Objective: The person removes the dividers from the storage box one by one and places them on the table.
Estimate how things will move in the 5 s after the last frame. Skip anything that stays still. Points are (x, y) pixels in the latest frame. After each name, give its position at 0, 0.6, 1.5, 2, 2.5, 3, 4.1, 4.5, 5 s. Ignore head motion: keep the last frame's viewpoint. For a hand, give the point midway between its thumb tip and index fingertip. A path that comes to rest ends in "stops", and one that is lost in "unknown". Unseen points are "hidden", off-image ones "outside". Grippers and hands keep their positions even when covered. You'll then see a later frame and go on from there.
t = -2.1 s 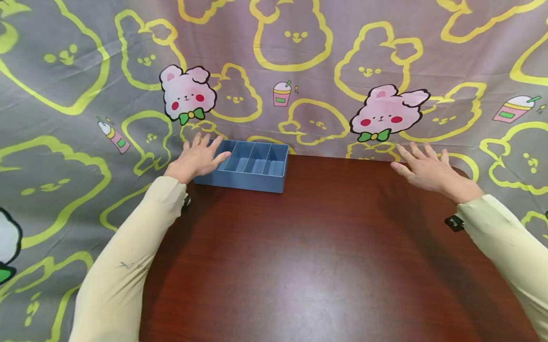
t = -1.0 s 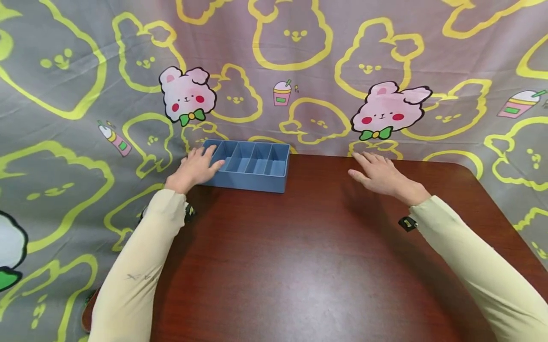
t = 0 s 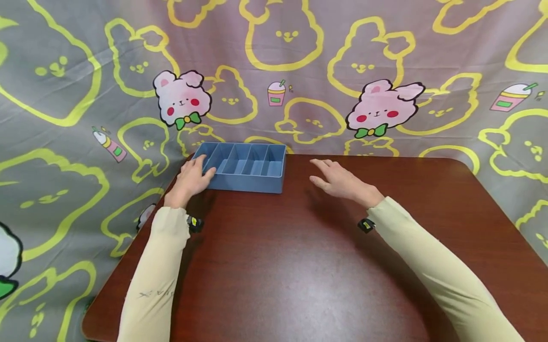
blue storage box: (238, 168) (238, 168) (239, 168) (238, 168) (239, 169) (244, 171) (251, 172) (255, 171) (258, 172)
left hand: (208, 160) (200, 162) (196, 164) (193, 166) (187, 168) (193, 171) (201, 170) (205, 171) (207, 170)
right hand: (311, 170) (296, 176) (280, 178) (278, 179) (280, 176) (287, 176) (296, 176) (301, 175) (305, 171)

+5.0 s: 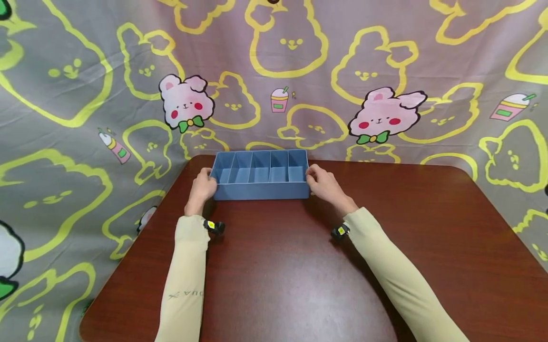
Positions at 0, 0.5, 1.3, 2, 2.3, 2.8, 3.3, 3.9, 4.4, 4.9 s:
blue storage box: (260, 176) (264, 176) (270, 176) (275, 176) (277, 177) (280, 177) (285, 177) (290, 178) (293, 178) (297, 179)
left hand: (210, 173) (214, 173) (220, 173) (226, 172) (228, 172) (231, 172) (235, 172) (240, 172) (243, 172) (246, 172)
right hand: (307, 175) (311, 172) (318, 171) (320, 170) (323, 169) (328, 170) (332, 171) (337, 172) (341, 173) (344, 174)

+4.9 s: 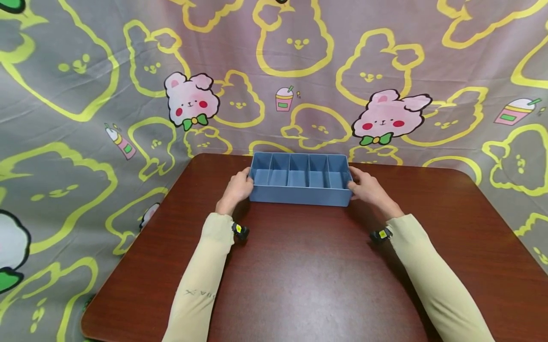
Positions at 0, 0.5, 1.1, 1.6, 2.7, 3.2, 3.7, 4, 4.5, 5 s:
blue storage box: (301, 179) (302, 179) (304, 180) (307, 181) (320, 183) stops
left hand: (250, 171) (251, 171) (254, 171) (256, 172) (269, 173) (270, 173) (271, 172) (271, 170) (272, 168) (279, 158)
right hand: (348, 175) (350, 175) (353, 176) (356, 177) (369, 180) stops

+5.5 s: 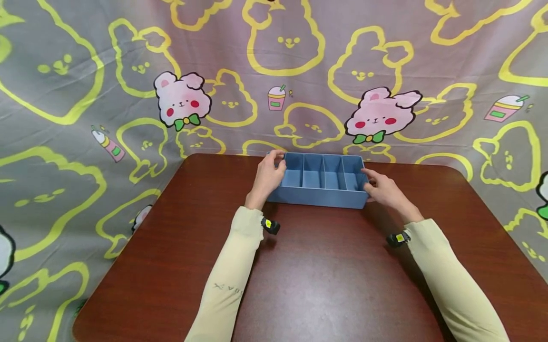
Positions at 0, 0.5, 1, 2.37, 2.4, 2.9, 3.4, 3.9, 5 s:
left hand: (285, 156) (293, 157) (289, 160) (286, 170) (286, 170) (284, 169) (284, 168) (284, 165) (285, 160)

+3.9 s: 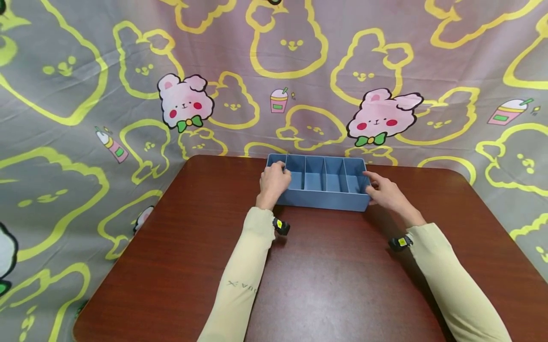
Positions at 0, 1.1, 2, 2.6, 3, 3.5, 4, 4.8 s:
blue divider panel: (285, 164) (286, 160) (285, 157) (287, 156) (288, 155) (287, 152) (292, 151) (317, 169)
left hand: (286, 166) (287, 161) (287, 158) (288, 159) (288, 158) (286, 155) (285, 150) (306, 160)

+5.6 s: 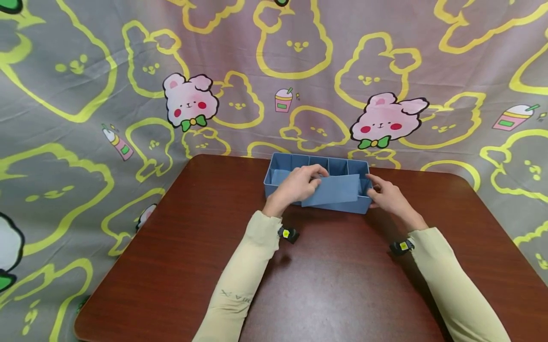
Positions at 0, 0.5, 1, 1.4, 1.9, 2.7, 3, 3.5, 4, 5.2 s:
blue divider panel: (331, 190) (339, 202) (346, 211) (349, 217) (348, 222) (347, 229) (347, 230) (347, 235) (347, 241) (347, 241)
left hand: (325, 178) (334, 189) (342, 198) (345, 202) (345, 207) (342, 216) (342, 217) (343, 220) (344, 220) (339, 194)

